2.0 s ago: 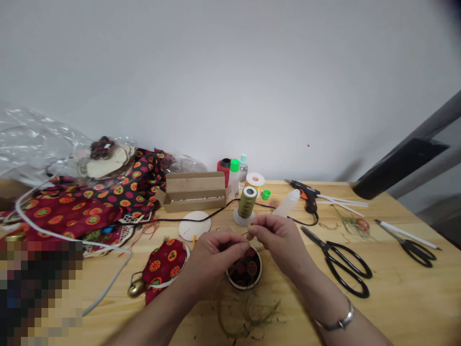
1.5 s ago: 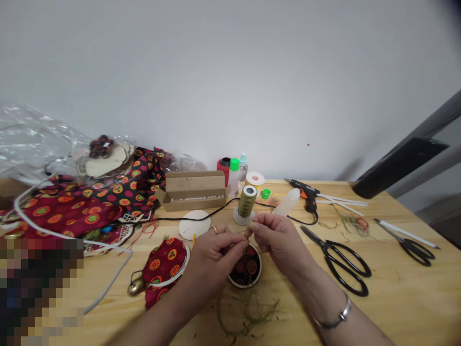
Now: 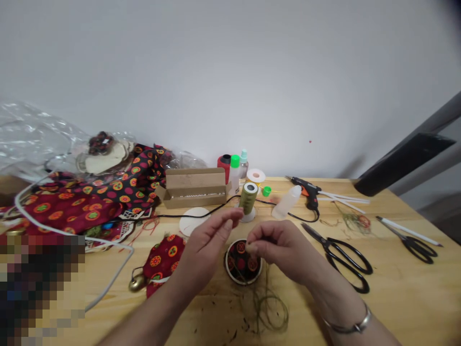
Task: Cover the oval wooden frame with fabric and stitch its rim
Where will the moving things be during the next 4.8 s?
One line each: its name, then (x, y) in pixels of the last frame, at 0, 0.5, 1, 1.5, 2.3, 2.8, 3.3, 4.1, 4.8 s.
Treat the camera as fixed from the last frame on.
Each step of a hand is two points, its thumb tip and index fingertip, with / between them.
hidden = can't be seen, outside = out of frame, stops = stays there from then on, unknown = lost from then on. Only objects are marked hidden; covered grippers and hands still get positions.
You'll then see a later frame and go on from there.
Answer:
left hand: (231, 222)/(240, 213) (245, 231)/(253, 224) (249, 239)/(255, 230) (247, 241)/(253, 243) (246, 235)/(247, 249) (249, 239)/(249, 241) (249, 241)/(251, 246) (248, 241)/(250, 240) (249, 239)/(250, 241)
right hand: (250, 249)/(252, 254) (246, 232)/(249, 239) (247, 233)/(247, 237) (245, 233)/(248, 238) (245, 231)/(249, 236) (247, 233)/(248, 237) (245, 233)/(248, 238) (242, 234)/(247, 238) (245, 233)/(249, 234)

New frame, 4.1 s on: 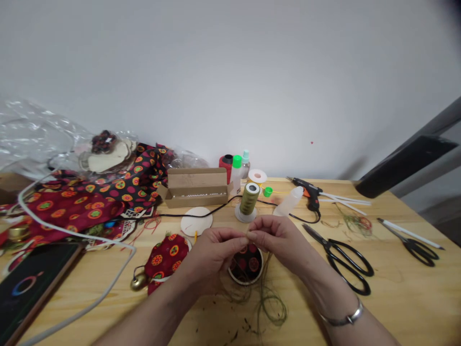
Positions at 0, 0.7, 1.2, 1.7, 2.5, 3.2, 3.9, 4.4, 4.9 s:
olive-green thread: (261, 296) (262, 297) (259, 297) (256, 294) (249, 292) stops
left hand: (251, 241)/(252, 240) (252, 240)/(253, 241) (244, 229)/(247, 232) (238, 223)/(241, 231) (239, 223)/(234, 231) (248, 232)/(252, 232) stops
right hand: (245, 234)/(250, 238) (248, 233)/(252, 235) (251, 227)/(249, 229) (238, 250)/(243, 270) (270, 238)/(263, 255) (245, 228)/(243, 230) (248, 225)/(248, 231) (246, 227)/(247, 232) (246, 227)/(242, 226)

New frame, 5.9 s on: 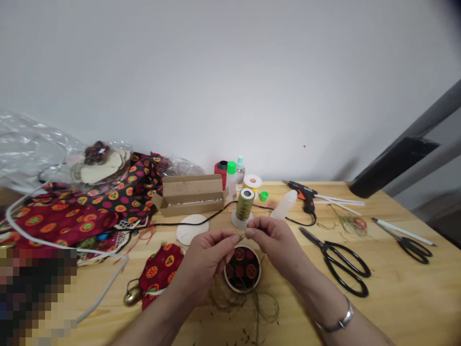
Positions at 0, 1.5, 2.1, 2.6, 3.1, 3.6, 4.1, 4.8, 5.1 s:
olive-green thread: (248, 300) (251, 297) (247, 297) (241, 296) (244, 302) stops
left hand: (239, 238)/(240, 241) (246, 248)/(256, 253) (221, 227)/(224, 213) (181, 208)/(176, 208) (237, 236)/(248, 232) (244, 241)/(254, 233) (247, 249)/(251, 232) (246, 253)/(247, 229) (239, 249)/(256, 239)
right hand: (246, 231)/(247, 234) (247, 226)/(251, 233) (258, 262)/(261, 263) outside (248, 248)/(253, 250) (247, 244)/(253, 246) (247, 244)/(252, 247) (248, 245)/(253, 248) (246, 245)/(246, 248)

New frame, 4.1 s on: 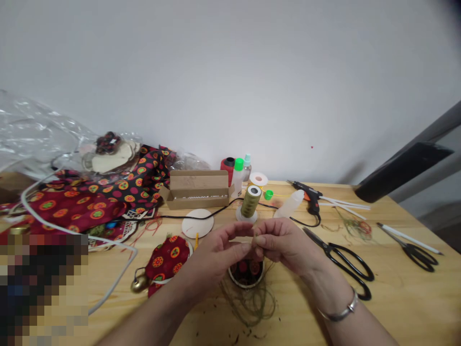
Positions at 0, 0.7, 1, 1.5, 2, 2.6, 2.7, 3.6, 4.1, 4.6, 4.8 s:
olive-green thread: (249, 300) (249, 298) (250, 298) (251, 297) (251, 297) (251, 298) (250, 298) (242, 294) (239, 293) (243, 293) (244, 292)
left hand: (254, 244)/(258, 228) (253, 248)/(254, 225) (246, 244)/(263, 235) (242, 242)/(256, 237) (255, 244)/(256, 252) (254, 246)/(254, 252) (254, 247)/(254, 251) (236, 221)/(238, 228) (233, 219)/(231, 223) (245, 231)/(247, 238) (249, 234)/(250, 243)
right hand: (255, 240)/(259, 243) (256, 240)/(259, 244) (253, 240)/(253, 243) (252, 240)/(254, 242) (252, 242)/(254, 242) (252, 243)/(254, 241) (252, 242)/(254, 241) (241, 262)/(249, 279) (264, 272)/(254, 276) (252, 223)/(240, 222) (250, 228)/(239, 227)

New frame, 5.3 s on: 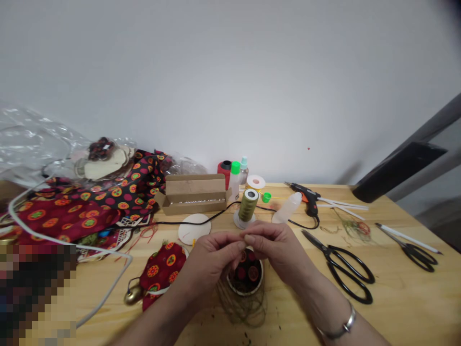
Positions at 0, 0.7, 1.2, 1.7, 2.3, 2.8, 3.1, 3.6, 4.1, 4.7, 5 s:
olive-green thread: (242, 304) (243, 303) (243, 302) (243, 304) (244, 304) (243, 304) (242, 304) (243, 304) (244, 304) (249, 304) (252, 303)
left hand: (247, 243)/(251, 247) (249, 245)/(250, 257) (249, 248)/(256, 248) (250, 248)/(255, 246) (251, 249)/(254, 252) (246, 241)/(251, 240) (249, 245)/(251, 249) (249, 244)/(249, 251) (244, 247)/(243, 251) (250, 251)/(255, 255) (246, 255)/(254, 254)
right hand: (245, 239)/(242, 238) (248, 235)/(249, 241) (246, 238)/(247, 244) (247, 237)/(248, 243) (247, 239)/(248, 244) (248, 238)/(244, 237) (246, 239)/(250, 242) (249, 236)/(251, 240) (249, 235)/(251, 240) (250, 233)/(251, 237) (251, 230)/(252, 235)

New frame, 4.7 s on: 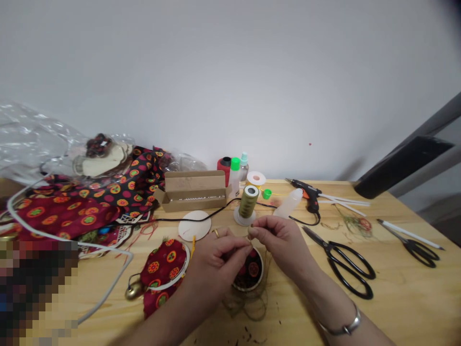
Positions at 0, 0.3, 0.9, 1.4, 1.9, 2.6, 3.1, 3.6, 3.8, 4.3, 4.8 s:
olive-green thread: (249, 300) (252, 299) (252, 299) (241, 295) (264, 258) (240, 240) (244, 239) (245, 241) (245, 241) (243, 239) (235, 242)
left hand: (250, 248)/(255, 252) (245, 251)/(253, 250) (245, 250)/(252, 248) (218, 223)/(218, 236) (200, 206)/(191, 209) (245, 238)/(245, 221) (245, 239)/(251, 233) (246, 240)/(248, 242) (246, 238)/(247, 242) (245, 236)/(245, 240) (235, 223)/(235, 231)
right hand: (250, 229)/(251, 233) (250, 226)/(252, 232) (251, 225)/(257, 232) (260, 215)/(265, 224) (299, 193)/(299, 202) (246, 233)/(248, 238) (245, 234)/(246, 238) (245, 234)/(246, 237) (245, 234)/(247, 237) (245, 230)/(241, 229) (240, 242)/(239, 258)

